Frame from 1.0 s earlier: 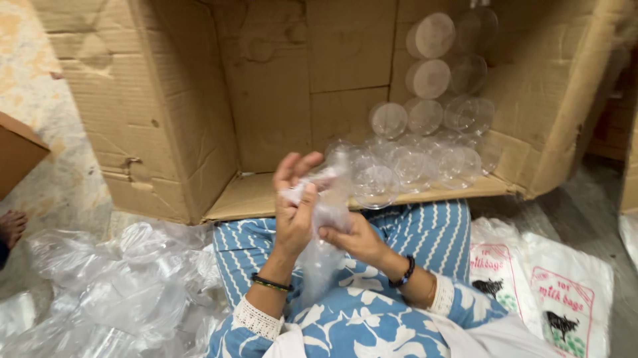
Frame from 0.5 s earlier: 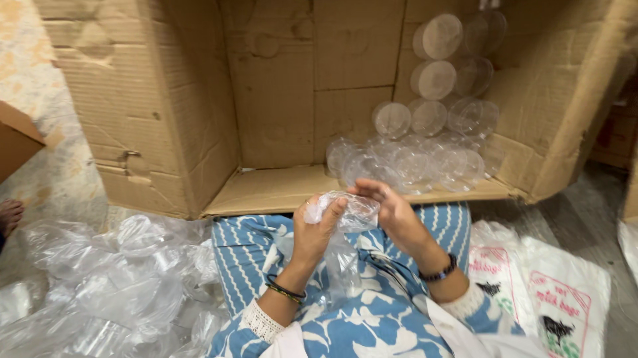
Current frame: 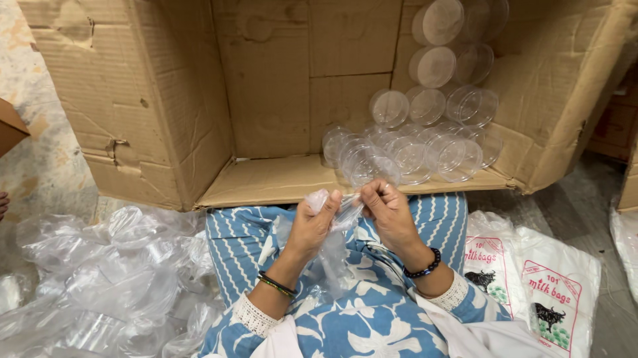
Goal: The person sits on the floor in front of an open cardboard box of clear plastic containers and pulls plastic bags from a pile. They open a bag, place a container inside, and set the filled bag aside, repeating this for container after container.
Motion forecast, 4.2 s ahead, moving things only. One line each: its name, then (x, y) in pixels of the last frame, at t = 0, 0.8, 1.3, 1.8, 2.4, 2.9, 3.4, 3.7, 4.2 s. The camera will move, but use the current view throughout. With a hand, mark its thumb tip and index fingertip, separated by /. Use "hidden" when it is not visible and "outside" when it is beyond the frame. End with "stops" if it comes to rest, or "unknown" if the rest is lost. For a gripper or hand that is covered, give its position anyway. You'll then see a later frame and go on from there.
clear plastic bag: (329, 234) (334, 212) (273, 268) hidden hidden hidden hidden hidden hidden
clear plastic bag: hidden hidden hidden hidden (321, 199) (335, 219) (340, 230) (347, 236) (352, 240)
clear round plastic container: (389, 107) (389, 107) (389, 107) (388, 101) (379, 173) stops
left hand: (338, 195)/(340, 207) (342, 187)/(344, 184) (219, 257)/(222, 262) (124, 248)/(142, 244) (299, 168)/(329, 155) (327, 180)/(329, 183) (339, 191)/(336, 190) (348, 201)/(342, 198) (350, 204)/(355, 204)
right hand: (367, 191)/(364, 198) (396, 174)/(392, 181) (338, 166)/(340, 163) (368, 105)/(377, 79) (346, 209)/(347, 176) (347, 220)/(341, 204) (360, 196)/(359, 192) (367, 198)/(365, 199) (375, 192)/(368, 200)

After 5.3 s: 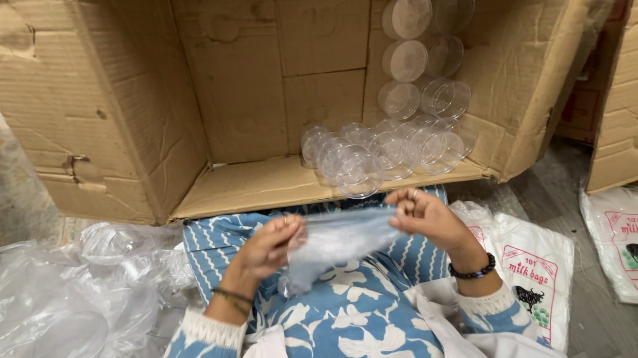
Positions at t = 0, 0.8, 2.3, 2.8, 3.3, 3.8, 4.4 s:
clear plastic bag: (337, 244) (259, 251) hidden hidden hidden hidden hidden
clear plastic bag: hidden hidden (215, 264) (262, 284) (290, 249) (295, 254) (297, 258)
clear round plastic container: (357, 173) (264, 222) hidden hidden hidden hidden hidden
left hand: (295, 221)/(303, 224) (231, 221)/(236, 211) (240, 245)/(228, 225) (267, 233)/(248, 194) (319, 202)/(310, 202) (313, 195)/(324, 208) (300, 215)/(313, 218)
right hand: (395, 211)/(393, 200) (300, 202)/(300, 209) (285, 246)/(260, 236) (307, 231)/(301, 217) (346, 199)/(342, 196) (354, 197)/(348, 194) (352, 199)/(350, 206)

